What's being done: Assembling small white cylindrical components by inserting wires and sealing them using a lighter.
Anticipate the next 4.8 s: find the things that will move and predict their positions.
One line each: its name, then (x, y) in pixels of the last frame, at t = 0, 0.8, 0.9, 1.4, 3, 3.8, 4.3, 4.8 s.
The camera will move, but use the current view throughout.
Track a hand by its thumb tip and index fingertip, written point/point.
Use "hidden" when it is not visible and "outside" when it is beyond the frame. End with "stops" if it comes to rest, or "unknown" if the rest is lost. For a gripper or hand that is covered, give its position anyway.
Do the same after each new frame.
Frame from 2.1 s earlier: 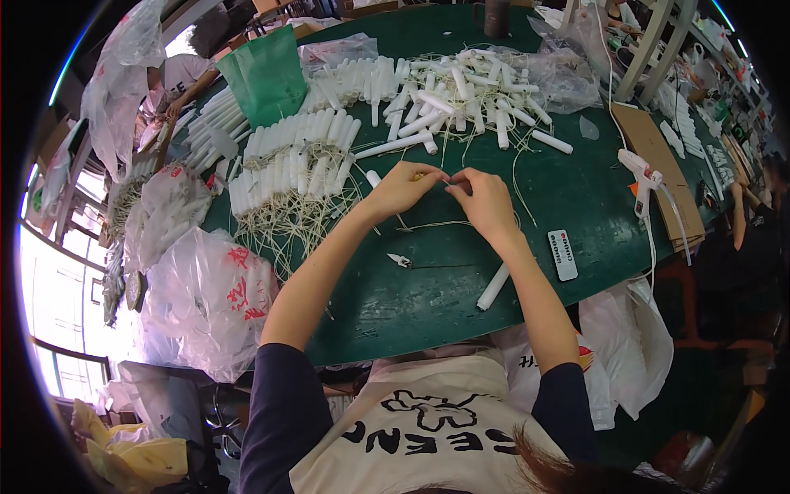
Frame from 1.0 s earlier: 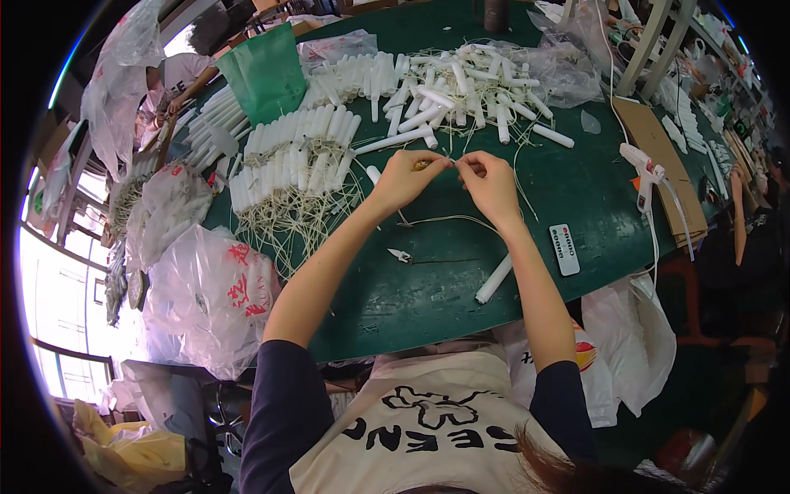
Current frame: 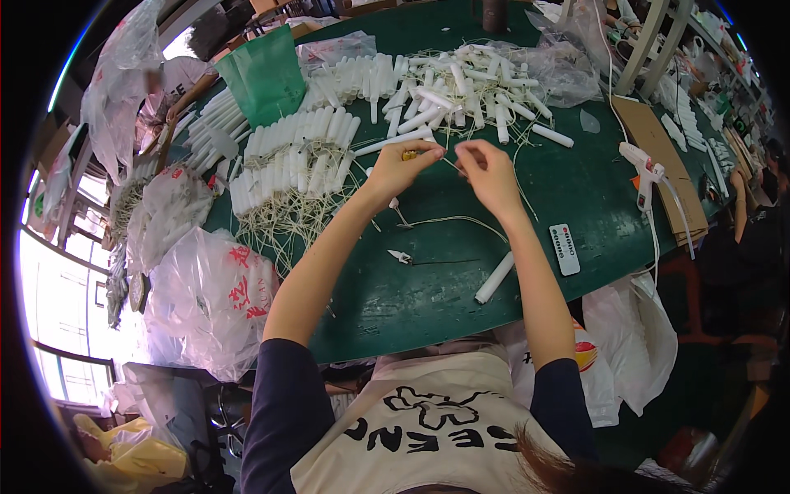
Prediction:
white candle tube with cord: (495, 278) (489, 271) (492, 270) (490, 274) (669, 287) (477, 315) (476, 309) (480, 317)
small yellow batteries: (409, 154) (390, 160) (388, 161) (376, 164) hidden (450, 299) hidden hidden
left hand: (439, 152)/(440, 152) (415, 136)/(418, 144) (416, 142)/(420, 150) (403, 159)/(407, 161) (440, 201)/(449, 191) (461, 276)/(463, 252) (460, 277)/(468, 254) (495, 307)/(481, 250)
right hand: (455, 152)/(456, 154) (470, 155)/(472, 158) (484, 158)/(488, 154) (512, 267)/(492, 263) (662, 321)/(677, 237) (478, 333)/(471, 306) (477, 328)/(474, 299) (471, 327)/(467, 303)

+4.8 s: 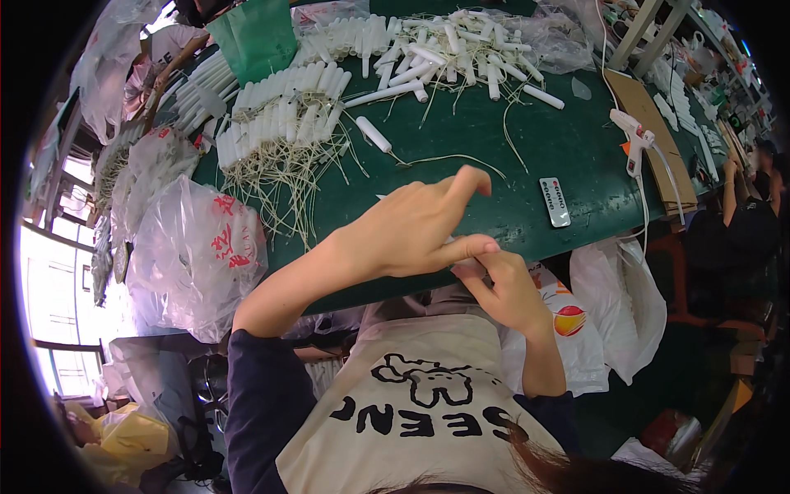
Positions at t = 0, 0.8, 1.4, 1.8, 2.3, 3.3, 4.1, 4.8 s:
white candle tube with cord: (472, 261) (459, 256) (484, 239) (498, 254) (498, 268) (494, 290) (480, 292) (475, 280)
small remote control: (555, 203) (555, 203) (555, 203) (555, 203) (555, 203) (555, 203) (562, 205) (552, 239)
flame-shaped LED bulb with wire leads: (381, 196) (429, 206) (454, 211) (475, 187) (436, 277) (443, 291) (415, 293) (419, 283)
small yellow batteries: hidden hidden (472, 218) (490, 234) hidden hidden hidden hidden
left hand: (489, 240)/(475, 185) (449, 218)/(471, 195) (436, 214)/(433, 206) (453, 198)/(448, 198) (493, 251)/(495, 252) (484, 274)/(496, 286) (471, 284)/(482, 294) (460, 268)/(472, 276)
right hand: (463, 271)/(458, 245) (458, 268)/(456, 242) (482, 253)/(480, 230) (496, 270)/(492, 248) (496, 284)/(492, 263) (531, 238)/(528, 227) (547, 206)/(567, 189) (555, 218)/(550, 237)

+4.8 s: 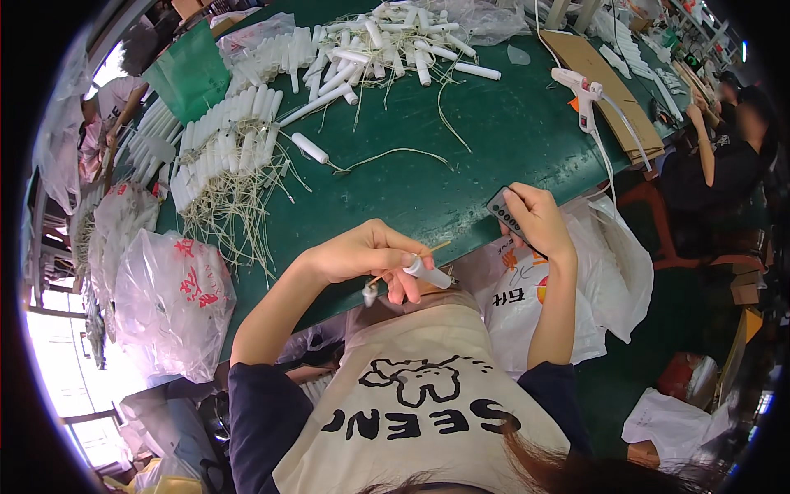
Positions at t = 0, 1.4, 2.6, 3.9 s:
white candle tube with cord: (428, 273) (469, 257) (482, 253) (220, 158)
small remote control: (507, 214) (503, 173) stops
flame-shaped LED bulb with wire leads: (373, 288) hidden (356, 212) (356, 212)
small yellow batteries: hidden (462, 249) (438, 251) hidden
left hand: (410, 264)/(426, 270) (406, 211)/(405, 205) (444, 217)/(442, 265) (226, 139)/(215, 167)
right hand: (506, 192)/(505, 212) (464, 277)/(459, 259) (499, 260)/(483, 240) (441, 230)/(442, 212)

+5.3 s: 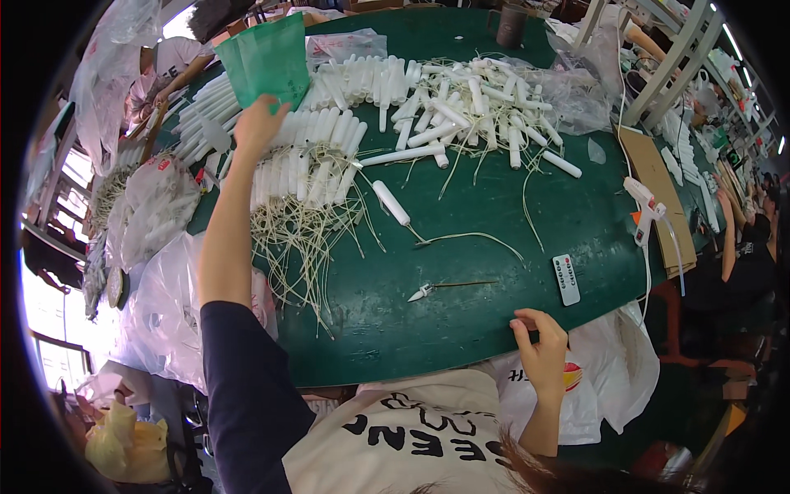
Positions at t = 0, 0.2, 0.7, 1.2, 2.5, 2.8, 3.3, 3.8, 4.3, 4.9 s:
white candle tube with cord: (391, 203) (391, 203) (424, 204) (494, 364) (503, 358) (507, 354) (499, 336) (492, 346) (518, 329) (512, 339)
flame-shaped LED bulb with wire leads: (430, 289) (430, 289) (430, 289) hidden hidden hidden hidden hidden (483, 293) (448, 366)
small yellow batteries: hidden hidden hidden hidden (482, 328) (482, 330) (481, 334) (499, 322) (512, 313) hidden
left hand: (291, 111)/(273, 107) (374, 168)/(381, 150) (408, 218)/(409, 203) (478, 374)/(491, 336) (493, 345)/(516, 312) (511, 377)/(516, 288) (483, 320)/(518, 304) (502, 329)/(509, 299) (469, 286)/(463, 279) (504, 328)/(509, 321)
right hand: (517, 323)/(521, 315) (512, 321)/(516, 313) (550, 316)/(552, 310) (505, 364)/(524, 348) (506, 365)/(509, 349) (508, 355)/(498, 341) (507, 350)/(496, 336) (494, 348)/(487, 333) (526, 341)/(508, 331) (518, 348)/(502, 330)

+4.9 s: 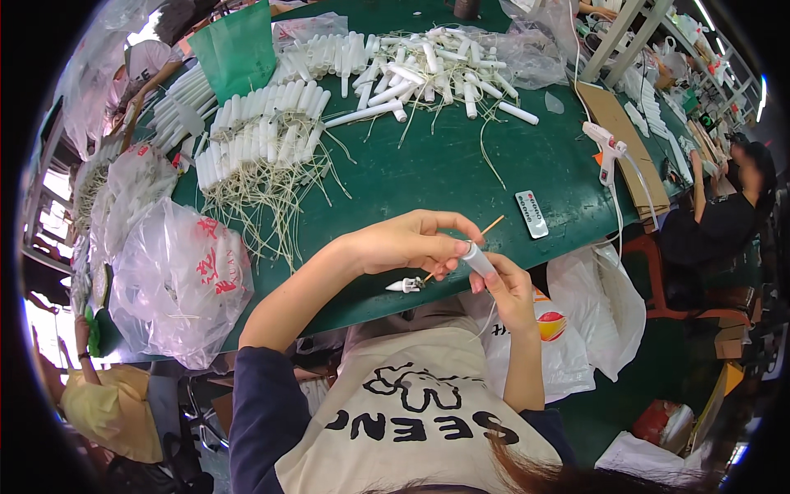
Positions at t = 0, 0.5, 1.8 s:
white candle tube with cord: (479, 262) (460, 293) (456, 297)
small remote control: (532, 214) (530, 208) (521, 249)
flame-shaped LED bulb with wire leads: (413, 284) (394, 317) (398, 319)
left hand: (467, 246)/(473, 244) (451, 292)/(462, 297) (448, 297)/(455, 301)
right hand: (487, 273)/(470, 261) (518, 207)/(537, 198) (524, 227)/(518, 245)

